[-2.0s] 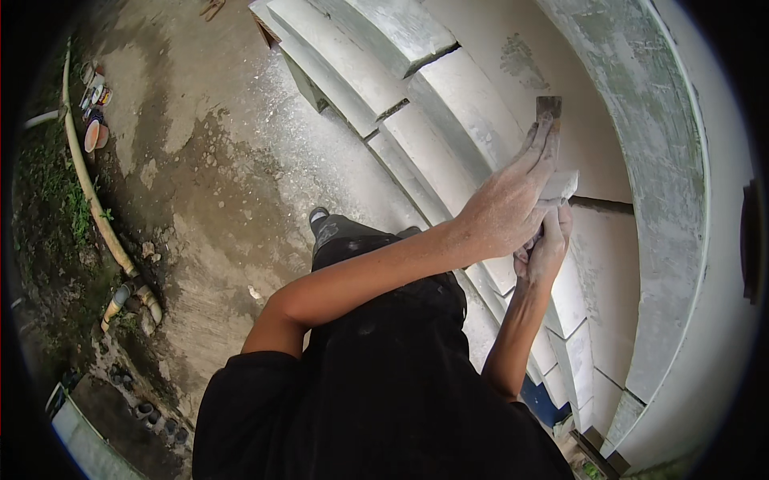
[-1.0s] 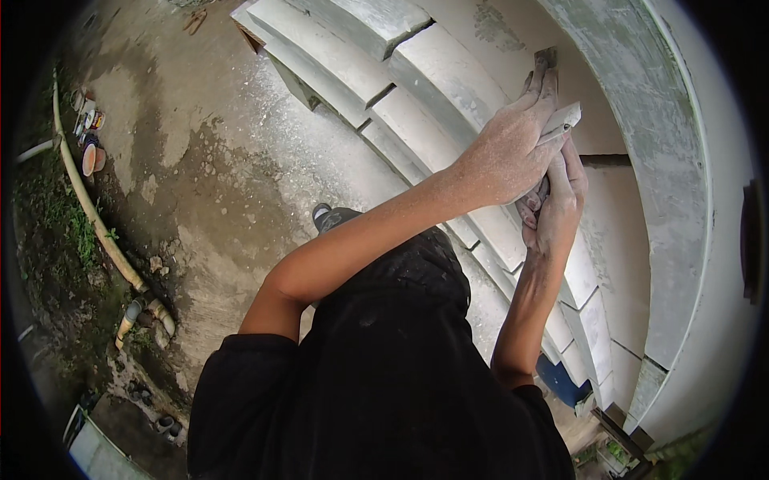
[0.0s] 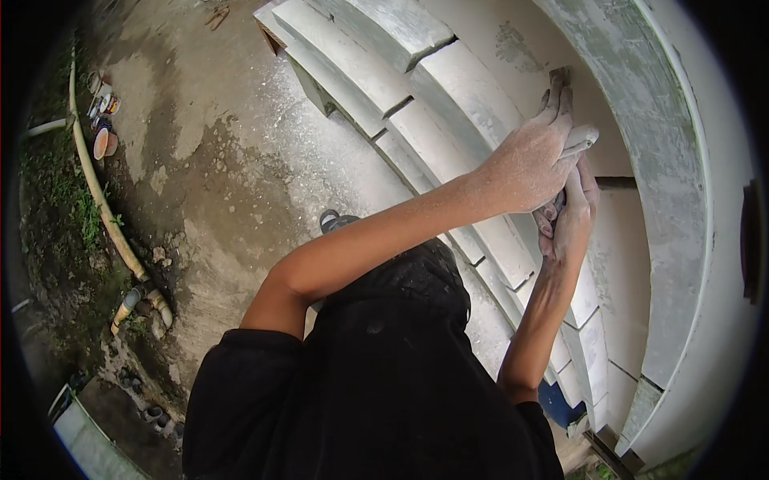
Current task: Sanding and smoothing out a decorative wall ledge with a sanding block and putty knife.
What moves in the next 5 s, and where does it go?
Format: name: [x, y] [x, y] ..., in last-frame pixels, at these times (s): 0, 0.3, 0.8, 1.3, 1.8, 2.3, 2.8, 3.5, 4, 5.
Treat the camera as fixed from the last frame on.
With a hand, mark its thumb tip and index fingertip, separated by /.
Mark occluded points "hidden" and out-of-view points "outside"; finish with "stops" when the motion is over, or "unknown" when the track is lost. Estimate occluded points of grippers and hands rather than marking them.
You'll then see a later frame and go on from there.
metal putty knife with dark handle: [560, 84] [556, 78] [541, 61] [539, 68] [526, 73] [522, 70] [520, 82] [503, 44] [506, 59] [508, 39]
folded white sandpaper: [580, 140] [579, 137] [568, 123] [558, 121] [548, 123] [542, 120] [535, 128] [523, 87] [526, 105] [534, 85]
left hand: [580, 145]/[572, 127] [567, 161]/[572, 139] [562, 141]/[560, 115] [559, 132]/[553, 114] [550, 135]/[544, 113] [539, 130]/[539, 112] [542, 136]/[537, 109] [532, 96]/[520, 88] [531, 99]/[520, 81] [538, 96]/[532, 67]
right hand: [572, 149]/[555, 135] [567, 150]/[550, 137] [560, 136]/[547, 124] [553, 132]/[538, 126] [542, 146]/[530, 134] [535, 129]/[521, 120] [531, 149]/[525, 132] [516, 105]/[503, 100] [515, 110]/[502, 99] [526, 110]/[514, 97]

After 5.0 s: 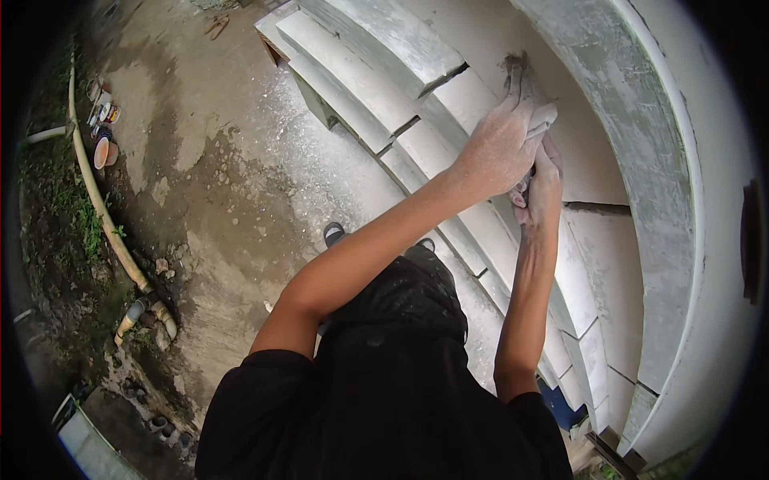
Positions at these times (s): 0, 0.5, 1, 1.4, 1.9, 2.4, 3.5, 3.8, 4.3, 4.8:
metal putty knife with dark handle: [518, 72] [507, 78] [502, 73] [506, 80] [511, 74] [518, 87] [529, 88] [528, 75] [537, 82] [544, 81]
folded white sandpaper: [542, 120] [526, 131] [524, 113] [530, 130] [527, 117] [534, 141] [538, 138] [544, 124] [549, 131] [557, 131]
left hand: [545, 132]/[540, 101] [537, 133]/[525, 109] [528, 133]/[514, 106] [533, 125]/[522, 97] [531, 117]/[526, 99] [536, 150]/[514, 92] [542, 149]/[536, 124] [560, 141]/[548, 101] [563, 148]/[553, 112] [566, 156]/[558, 122]
right hand: [533, 143]/[521, 127] [526, 144]/[518, 128] [519, 138]/[506, 125] [522, 135]/[509, 120] [520, 143]/[511, 121] [524, 167]/[521, 140] [517, 156]/[531, 143] [531, 157]/[541, 138] [536, 155]/[547, 142] [543, 170]/[556, 146]

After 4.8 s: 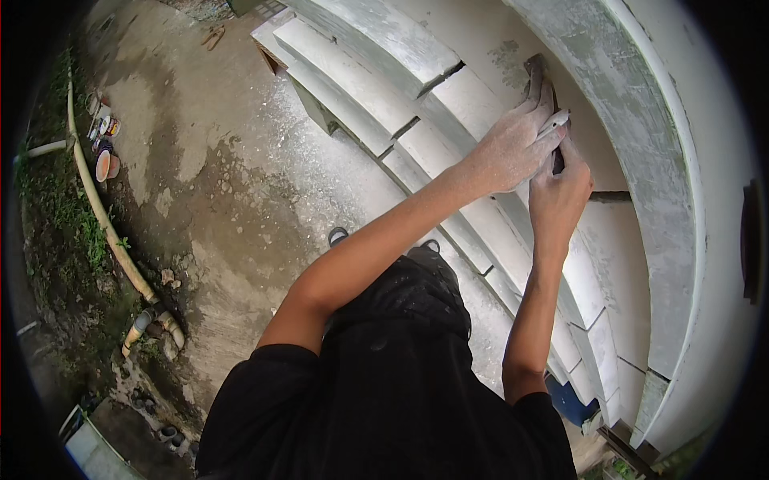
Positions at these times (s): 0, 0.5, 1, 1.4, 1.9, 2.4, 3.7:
metal putty knife with dark handle: [540, 77] [546, 93] [532, 81] [524, 78] [521, 82] [492, 42] [512, 69]
folded white sandpaper: [554, 124] [555, 134] [536, 121] [532, 122] [527, 130] [507, 85] [519, 119]
left hand: [564, 147]/[555, 115] [558, 135]/[555, 120] [546, 128]/[535, 110] [537, 119]/[533, 98] [541, 130]/[535, 112] [516, 104]/[511, 79] [533, 133]/[527, 116]
right hand: [543, 162]/[555, 138] [545, 145]/[552, 129] [537, 150]/[552, 121] [527, 135]/[536, 116] [530, 143]/[542, 121] [507, 100]/[514, 83] [523, 132]/[532, 115]

